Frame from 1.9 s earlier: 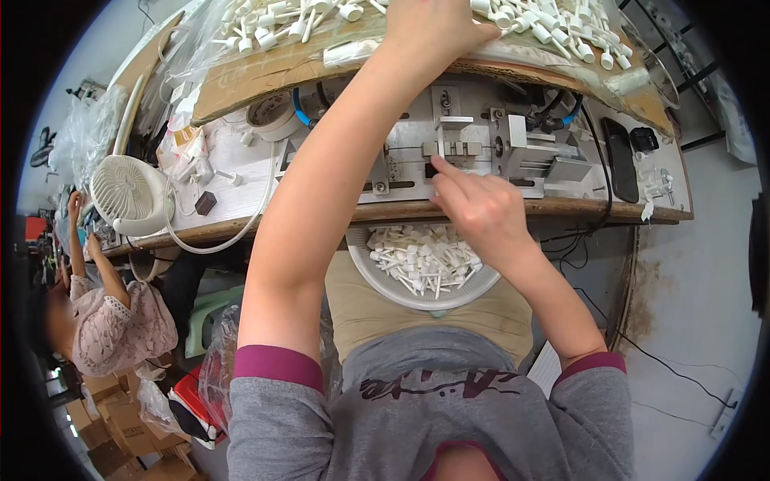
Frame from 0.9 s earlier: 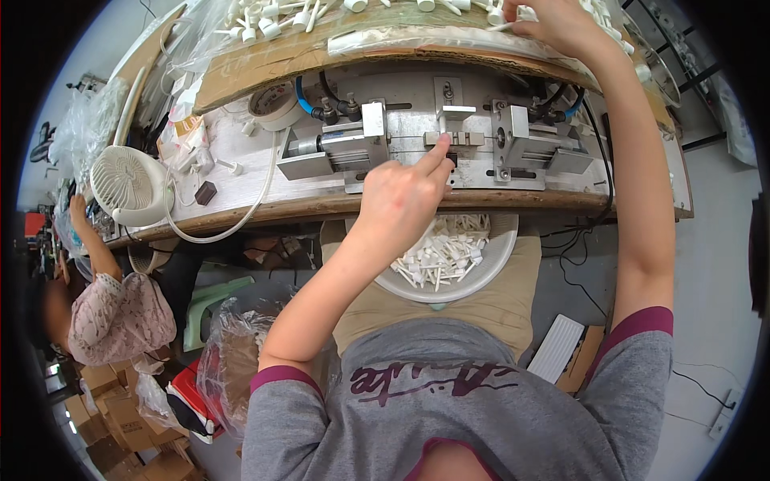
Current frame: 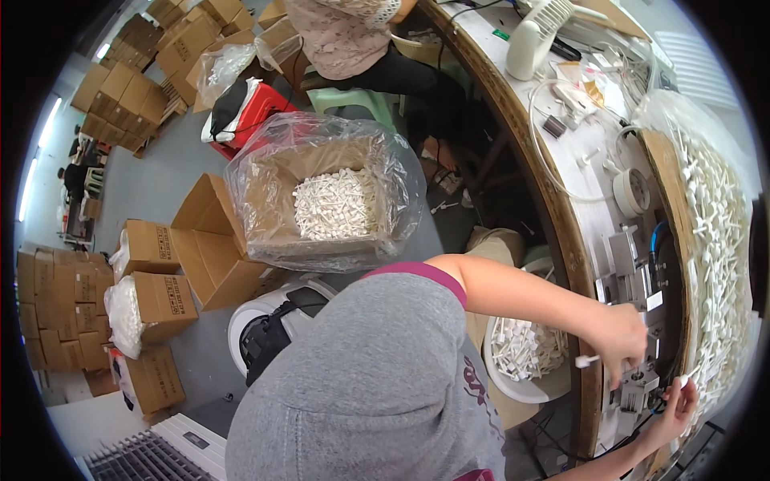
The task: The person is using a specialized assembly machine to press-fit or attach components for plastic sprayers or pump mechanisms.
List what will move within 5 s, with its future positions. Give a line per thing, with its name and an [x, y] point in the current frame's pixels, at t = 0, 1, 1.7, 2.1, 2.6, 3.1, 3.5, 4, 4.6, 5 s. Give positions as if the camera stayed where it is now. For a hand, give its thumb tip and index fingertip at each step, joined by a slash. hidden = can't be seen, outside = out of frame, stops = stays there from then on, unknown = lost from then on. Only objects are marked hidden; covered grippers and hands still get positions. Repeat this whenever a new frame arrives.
white plastic nozzle with stem: [688, 378] [649, 359] [677, 338] [666, 362] [640, 357] [617, 347] [626, 341] hidden hidden hidden
white plastic nozzle with stem: hidden hidden hidden hidden hidden hidden [719, 318] [617, 346] [634, 336] [642, 337]
white plastic nozzle with stem: hidden hidden hidden hidden hidden hidden hidden [709, 342] [700, 341] [664, 366]
left hand: [611, 384]/[621, 364] [709, 315]/[721, 293] [683, 274]/[686, 248] [695, 290]/[698, 254] [708, 266]/[715, 256] [710, 291]/[712, 287] [713, 326]/[717, 316] [597, 350]/[611, 347] [601, 347]/[613, 345] [613, 354]/[628, 348]
right hand: [678, 386]/[687, 379] [641, 364]/[653, 362] [671, 324]/[678, 332] [658, 358]/[672, 359] [622, 366]/[636, 364] [599, 355]/[612, 355] [607, 353]/[616, 356] [707, 341]/[711, 337] [692, 347]/[698, 345] [648, 373]/[662, 374]

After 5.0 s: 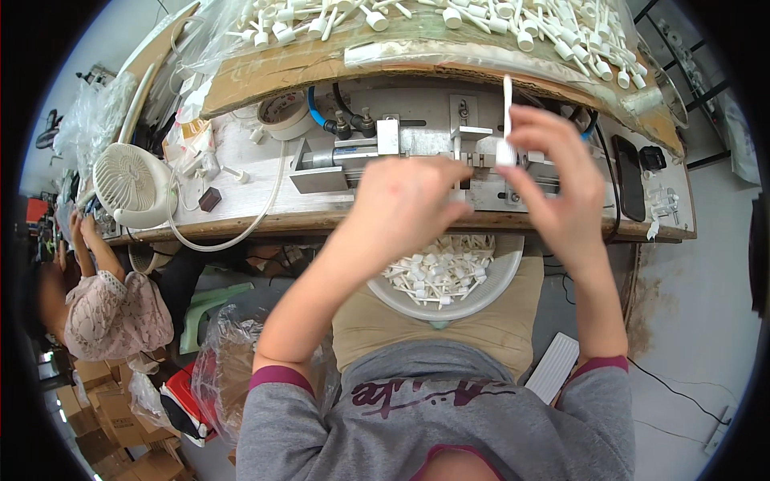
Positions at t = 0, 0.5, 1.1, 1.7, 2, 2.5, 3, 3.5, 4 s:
white plastic nozzle with stem: [507, 130] [455, 168] hidden hidden hidden hidden hidden hidden hidden
white plastic nozzle with stem: hidden hidden [460, 179] [457, 166] [449, 211] hidden hidden hidden hidden
white plastic nozzle with stem: hidden hidden [498, 27] [507, 91] [460, 185] [452, 179] hidden hidden hidden
white plastic nozzle with stem: hidden hidden hidden hidden hidden [444, 76] [459, 152] [456, 181] hidden
white plastic nozzle with stem: hidden hidden hidden hidden hidden hidden hidden [493, 143] [461, 164]
left hand: [461, 204]/[463, 177] [436, 8]/[441, 3] [463, 214]/[462, 194] [462, 195]/[458, 171] [426, 18]/[421, 0] [451, 106]/[450, 74] [459, 209]/[459, 188] [451, 104]/[450, 82] [481, 31]/[449, 15]
right hand: [506, 162]/[516, 139] [462, 208]/[465, 189] [510, 38]/[528, 29] [509, 126]/[515, 104] [475, 221]/[473, 206] [465, 192]/[464, 168] [475, 36]/[472, 25] [497, 176]/[501, 152] [476, 221]/[468, 198]

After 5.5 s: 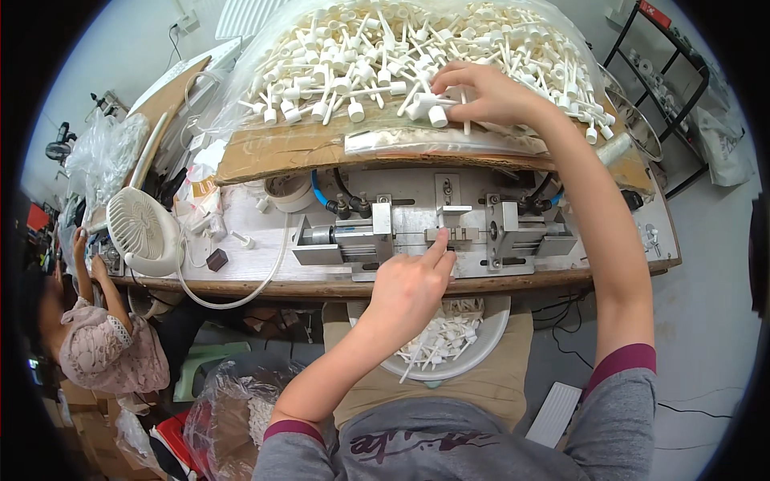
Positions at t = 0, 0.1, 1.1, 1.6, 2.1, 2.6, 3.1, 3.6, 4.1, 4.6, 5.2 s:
white plastic nozzle with stem: hidden hidden [449, 231] [441, 223] [444, 252] hidden hidden hidden hidden hidden hidden
white plastic nozzle with stem: hidden hidden [481, 279] [530, 225] [494, 251] [446, 241] [439, 245] [436, 250] hidden hidden hidden
white plastic nozzle with stem: [436, 113] [436, 113] [436, 113] [436, 113] [436, 113] [432, 114] [415, 162] [417, 240] [440, 226] [438, 269] hidden
white plastic nozzle with stem: hidden hidden hidden hidden hidden hidden hidden hidden [433, 114] [455, 262] [438, 226]
white plastic nozzle with stem: hidden hidden hidden hidden hidden hidden hidden hidden hidden [370, 143] [398, 167]
left hand: [443, 278]/[444, 261] [441, 278]/[442, 261] [454, 270]/[457, 240] [438, 280]/[441, 261] [431, 174]/[432, 142] [425, 127]/[415, 106] [422, 188]/[422, 156] [418, 271]/[423, 245] [440, 279]/[443, 260] [400, 131]/[393, 112] [406, 195]/[408, 165]
right hand: [447, 112]/[434, 83] [447, 108]/[443, 70] [460, 264]/[459, 252] [544, 222]/[527, 203] [495, 279]/[498, 252] [448, 282]/[449, 266] [442, 280]/[444, 259] [443, 203]/[444, 181] [432, 128]/[423, 113] [453, 289]/[463, 269] [443, 271]/[450, 259]

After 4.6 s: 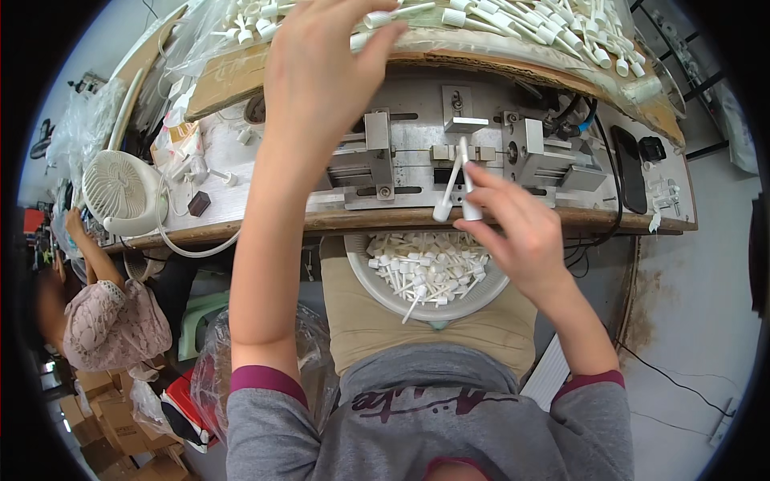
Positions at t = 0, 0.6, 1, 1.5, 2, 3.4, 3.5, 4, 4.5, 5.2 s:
white plastic nozzle with stem: [468, 188] [448, 145] hidden hidden hidden hidden hidden hidden hidden hidden
white plastic nozzle with stem: [360, 41] [396, 65] [448, 172] [453, 141] [437, 235] hidden hidden hidden hidden hidden
white plastic nozzle with stem: hidden hidden hidden hidden [454, 135] [454, 161] [450, 149] [451, 174] hidden hidden
white plastic nozzle with stem: hidden hidden hidden hidden [522, 102] [581, 176] [586, 180] [508, 254] [450, 180] [453, 176]
white plastic nozzle with stem: hidden hidden hidden hidden [540, 136] [583, 198] [586, 207] [525, 271] [549, 225] [511, 253]
white plastic nozzle with stem: hidden hidden hidden hidden hidden [520, 168] [530, 168] [508, 174] [534, 148] [528, 174]
left hand: [400, 30]/[389, 10] [408, 101]/[409, 65] [448, 217]/[451, 195] [453, 208]/[456, 185] [454, 182]/[456, 137] [459, 217]/[459, 197] [459, 211]/[458, 189] [508, 279]/[514, 227] [454, 217]/[454, 194] [494, 281]/[510, 243]
right hand: [465, 220]/[479, 196] [453, 198]/[462, 185] [482, 26]/[495, 11] [502, 6]/outside [520, 98]/[519, 74] [551, 169]/[537, 151] [551, 176]/[540, 154] [501, 231]/[501, 188] [524, 182]/[527, 167] [505, 224]/[506, 196]

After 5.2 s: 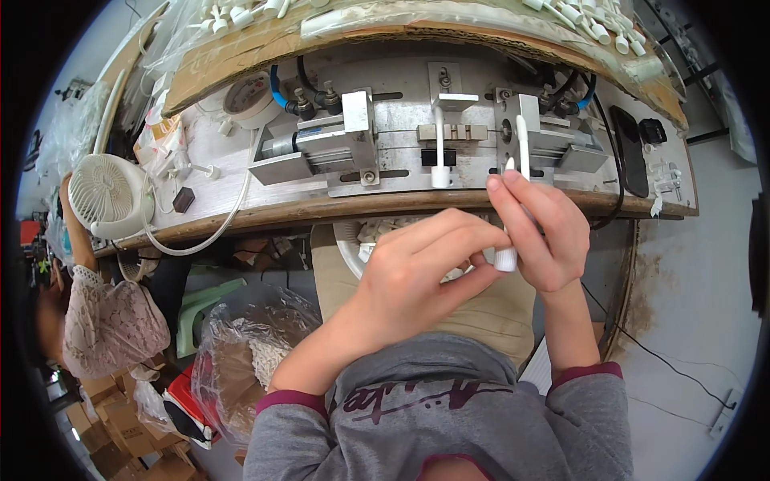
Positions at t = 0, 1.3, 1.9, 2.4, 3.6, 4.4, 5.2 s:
white plastic nozzle with stem: [523, 154] [458, 256] [438, 154] [438, 155] hidden hidden hidden
white plastic nozzle with stem: hidden hidden outside outside [439, 124] [447, 230] hidden
white plastic nozzle with stem: hidden hidden hidden hidden outside [679, 191] [677, 196]
left hand: [488, 270]/[504, 229] [447, 186]/[481, 210] outside outside [442, 193]/[442, 169] [434, 19]/outside [432, 3]/outside
right hand: [499, 208]/[499, 178] [461, 288]/[464, 262] [455, 193]/[451, 178] [513, 74]/[528, 51] outside [668, 183]/[674, 185] [674, 196]/[689, 197]

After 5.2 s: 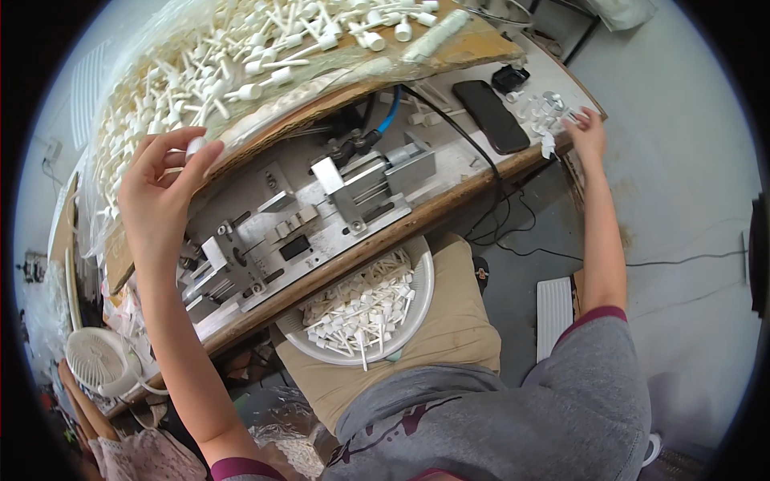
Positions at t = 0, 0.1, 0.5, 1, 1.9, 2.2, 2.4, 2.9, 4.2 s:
white plastic nozzle with stem: [196, 147] [189, 154] [237, 200] [288, 222] hidden hidden hidden hidden hidden
white plastic nozzle with stem: hidden hidden hidden [253, 75] [290, 251] [287, 220] [286, 219] hidden hidden
white plastic nozzle with stem: hidden hidden hidden [286, 64] [350, 195] [340, 195] [339, 207] [291, 235] hidden
white plastic nozzle with stem: hidden hidden hidden hidden hidden hidden hidden [216, 116] [270, 306]
left hand: [213, 143]/[204, 128] [201, 167]/[189, 143] [256, 227]/[238, 199] [318, 270]/[308, 254] [312, 278]/[293, 260] [320, 271]/[305, 253] [320, 272]/[304, 253] [226, 114]/[201, 111] [289, 336]/[267, 316]
right hand: [567, 119]/[582, 108] [579, 108]/[596, 99] [318, 77]/[312, 57] [263, 84]/[260, 68] [340, 235]/[326, 194] [337, 230]/[328, 194] [345, 243]/[336, 213] [325, 270]/[314, 261] [144, 145]/[146, 97]

